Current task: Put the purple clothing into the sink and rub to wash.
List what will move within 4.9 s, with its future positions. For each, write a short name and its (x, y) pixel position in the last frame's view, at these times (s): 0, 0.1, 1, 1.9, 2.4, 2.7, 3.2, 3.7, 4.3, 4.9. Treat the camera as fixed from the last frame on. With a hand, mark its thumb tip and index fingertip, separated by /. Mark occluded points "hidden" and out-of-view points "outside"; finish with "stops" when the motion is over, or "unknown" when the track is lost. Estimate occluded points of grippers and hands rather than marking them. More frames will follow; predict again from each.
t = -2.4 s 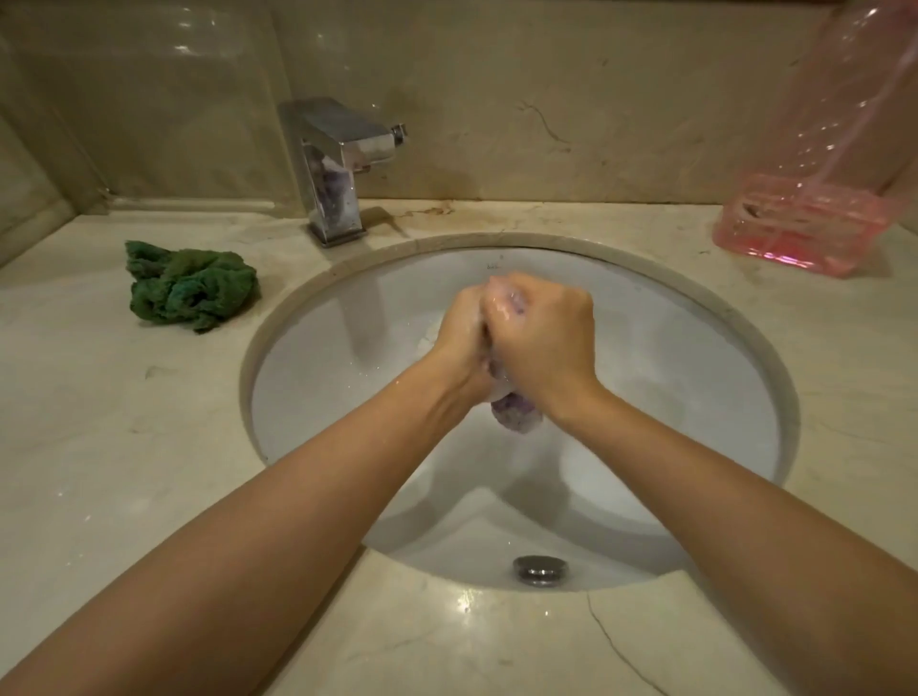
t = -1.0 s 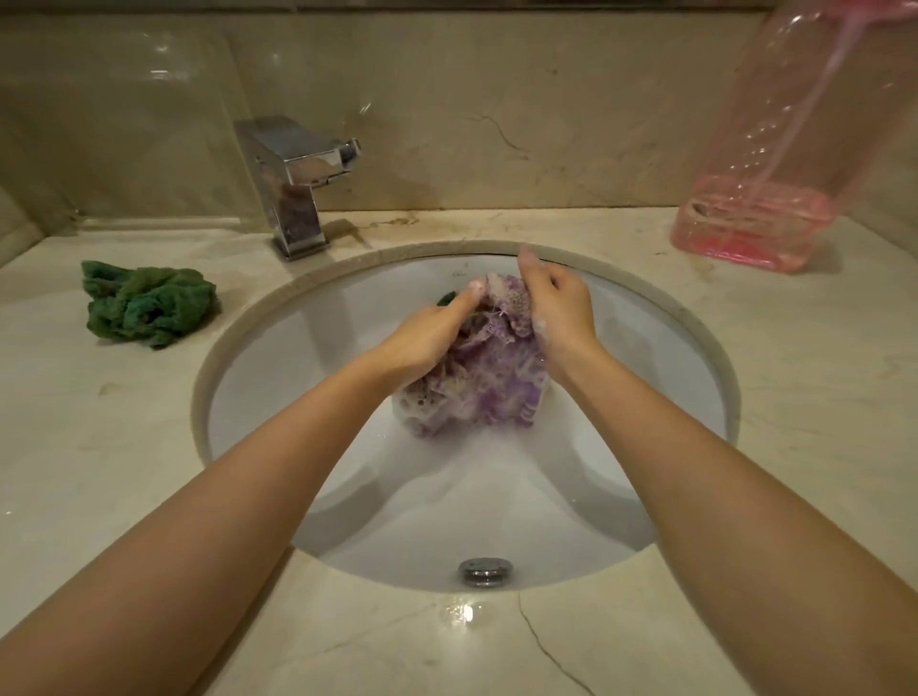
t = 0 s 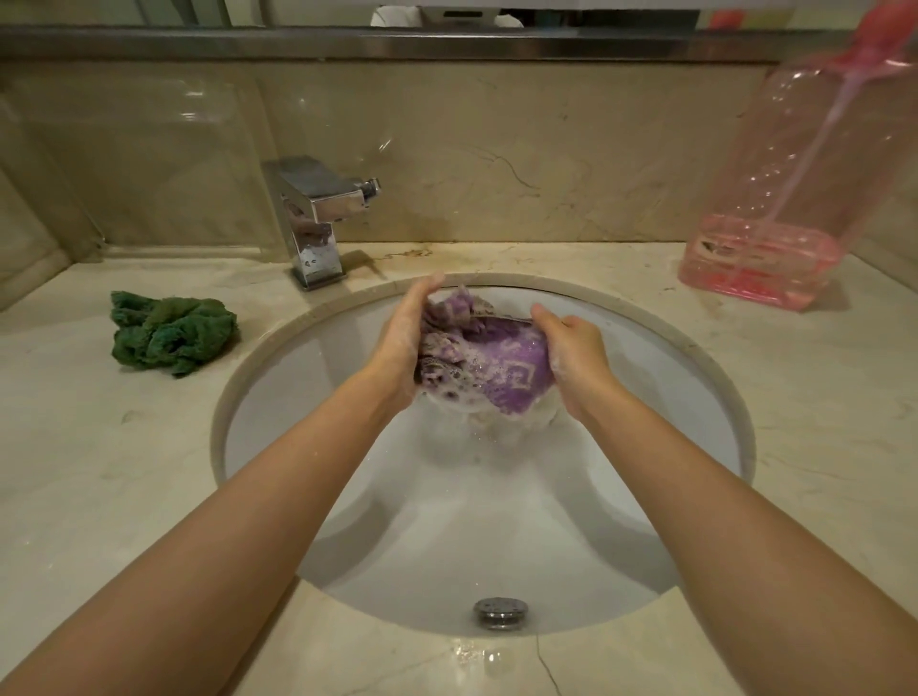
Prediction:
purple patterned cloth: (485, 359) (491, 361) (481, 380) (452, 379) (523, 361) (533, 360) (458, 361) (449, 363) (510, 368) (507, 375)
left hand: (452, 276)/(470, 307) (463, 274)/(479, 318) (484, 315)/(505, 338) (445, 319)/(464, 330) (482, 349)/(498, 364) (512, 337)/(532, 381) (466, 263)/(491, 286) (386, 242)/(405, 243) (437, 282)/(444, 315) (480, 325)/(463, 340)
right hand: (527, 302)/(528, 333) (542, 291)/(542, 330) (485, 290)/(478, 320) (454, 300)/(449, 336) (597, 254)/(537, 289) (565, 249)/(541, 274) (535, 282)/(467, 332) (492, 356)/(479, 359) (573, 278)/(561, 272) (566, 270)/(548, 284)

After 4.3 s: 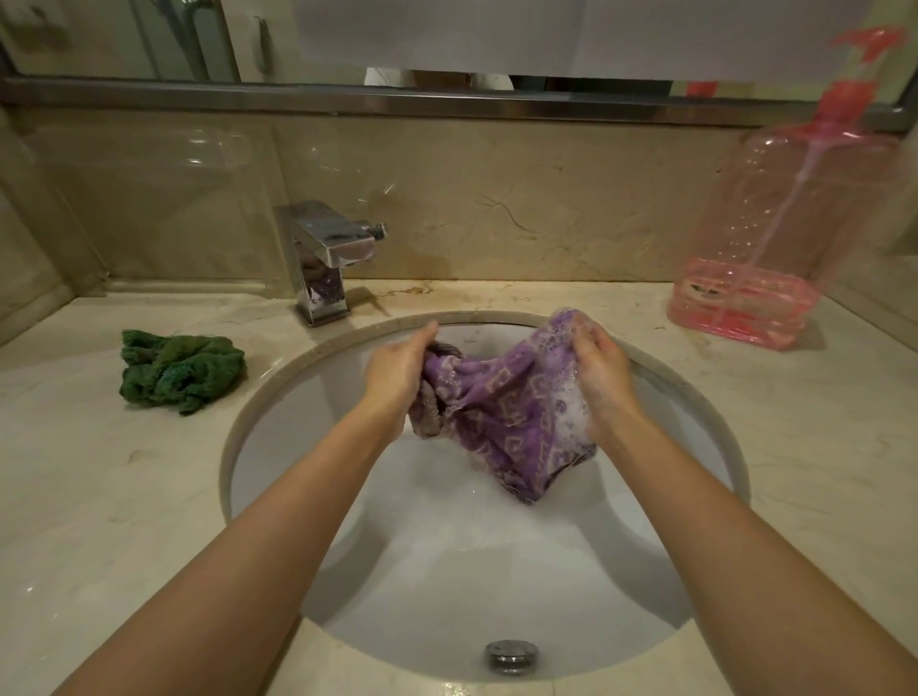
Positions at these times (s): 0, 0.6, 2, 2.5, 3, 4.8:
purple patterned cloth: (512, 405) (510, 412) hidden (482, 474) (495, 439) (486, 487)
left hand: (441, 321)/(447, 353) (483, 363)/(466, 378) unknown

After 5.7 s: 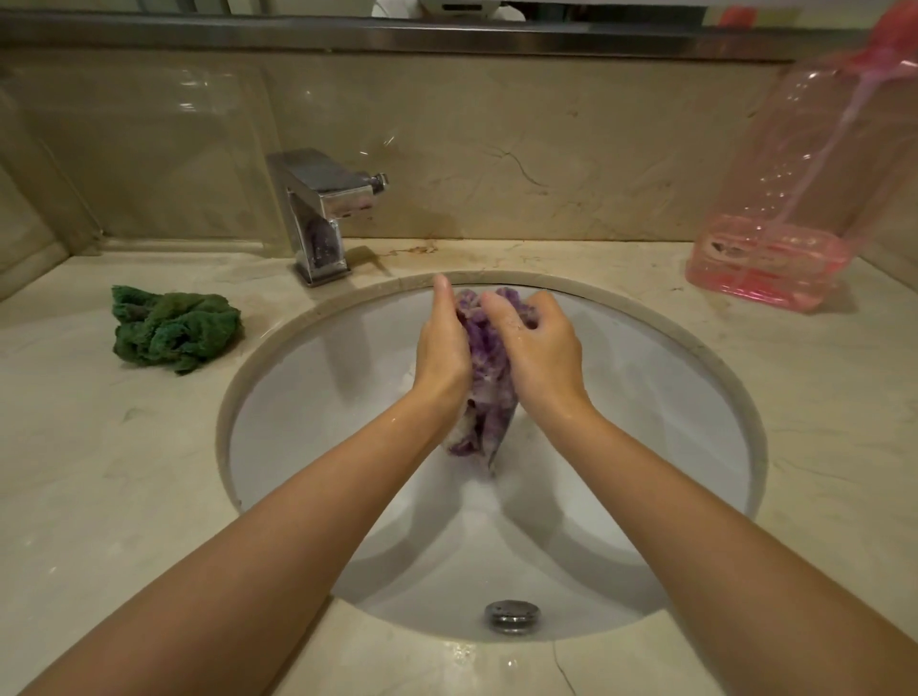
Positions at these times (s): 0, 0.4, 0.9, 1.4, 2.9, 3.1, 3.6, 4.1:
purple patterned cloth: (488, 373) (504, 374) (508, 302) (480, 317) (491, 340) (475, 364) (508, 399) (534, 402)
left hand: (448, 275)/(516, 315) (456, 305)/(465, 314) (539, 383)/(515, 324) (472, 287)/(497, 279) (482, 373)/(483, 369) (497, 399)/(481, 383) (462, 358)/(499, 291) (474, 339)/(498, 324)
right hand: (483, 293)/(499, 322) (552, 289)/(561, 294) (542, 226)/(531, 227) (523, 333)/(511, 333) (516, 323)/(500, 322) (543, 369)/(516, 356) (462, 394)/(481, 395) (478, 401)/(519, 392)

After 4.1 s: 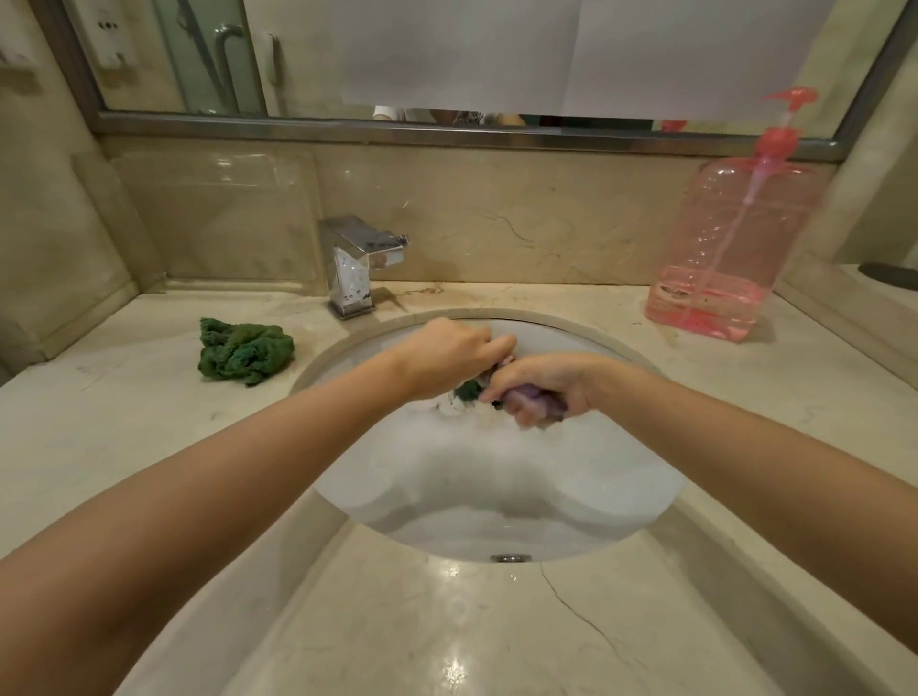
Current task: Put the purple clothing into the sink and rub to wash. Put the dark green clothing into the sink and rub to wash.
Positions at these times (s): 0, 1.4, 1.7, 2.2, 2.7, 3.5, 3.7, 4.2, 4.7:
purple patterned cloth: (525, 399) (451, 367) (346, 355) (241, 381) (193, 393) stops
left hand: (478, 360)/(496, 349) (479, 344)/(460, 367) (325, 326)/(310, 339) (194, 387)/(175, 350) (303, 321)/(304, 292) (360, 192)/(362, 177) (361, 198)/(363, 183) (378, 213)/(367, 199) (387, 220)/(382, 220)
right hand: (483, 406)/(513, 397) (482, 363)/(480, 348) (340, 374)/(336, 336) (241, 397)/(209, 366) (410, 395)/(395, 406) (501, 462)/(488, 471) (502, 457)/(487, 465) (506, 454)/(491, 463) (510, 457)/(496, 468)

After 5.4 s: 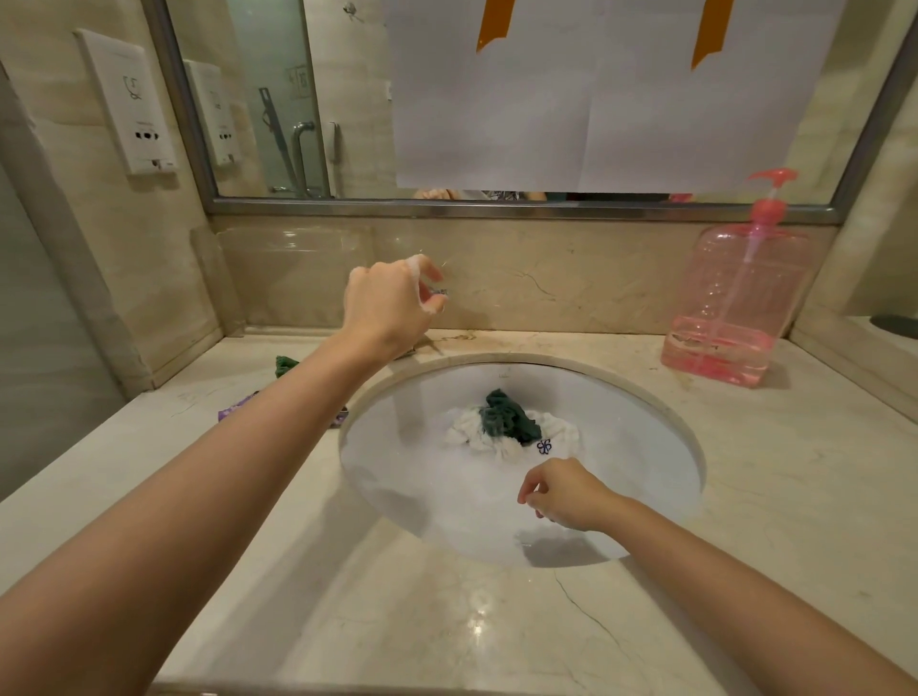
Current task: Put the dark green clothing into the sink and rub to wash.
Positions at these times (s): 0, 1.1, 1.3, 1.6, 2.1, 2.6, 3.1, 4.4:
dark green cloth: (506, 418) (498, 411) (499, 414) (514, 408) (451, 485) (499, 460) (510, 427) (516, 425)
left hand: (445, 286)/(438, 274) (464, 481)/(462, 441) (466, 487)/(464, 448) (437, 460)/(435, 445) (422, 458)/(429, 460) (482, 488)/(486, 448) (499, 400)/(501, 383) (483, 390)/(489, 373)
right hand: (532, 492)/(519, 504) (516, 428)/(520, 410) (492, 438)/(503, 430) (519, 363)/(516, 376) (458, 517)/(445, 503) (496, 438)/(489, 435) (479, 411)/(482, 401) (509, 411)/(509, 432)

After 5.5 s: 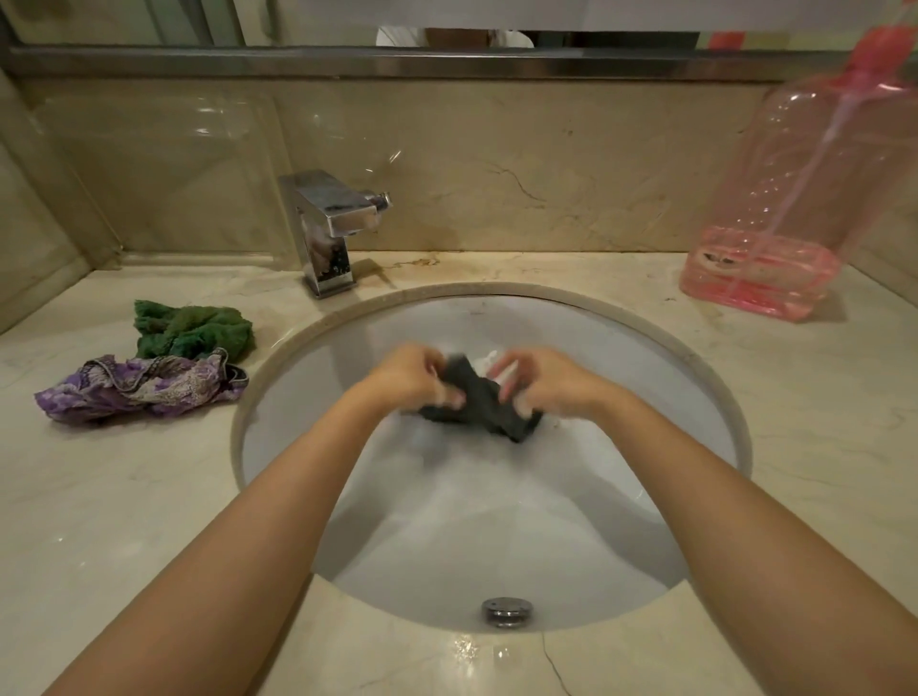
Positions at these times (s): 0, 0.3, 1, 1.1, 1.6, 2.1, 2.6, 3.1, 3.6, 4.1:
dark green cloth: (479, 402) (464, 417) (485, 397) (488, 392) (469, 429) (470, 454) (478, 451) (482, 413) (473, 403) (483, 423)
left hand: (461, 404)/(453, 384) (469, 363)/(471, 368) (489, 320)/(492, 340) (481, 305)/(486, 328) (468, 327)/(489, 348) (470, 344)/(495, 356) (482, 349)/(505, 364) (501, 322)/(489, 332) (461, 340)/(457, 349) (484, 298)/(507, 322)
right hand: (525, 412)/(487, 383) (493, 383)/(472, 368) (491, 326)/(493, 329) (505, 299)/(494, 324) (464, 301)/(465, 359) (465, 308)/(473, 360) (468, 310)/(478, 362) (520, 301)/(500, 331) (499, 361)/(505, 373) (496, 285)/(500, 343)

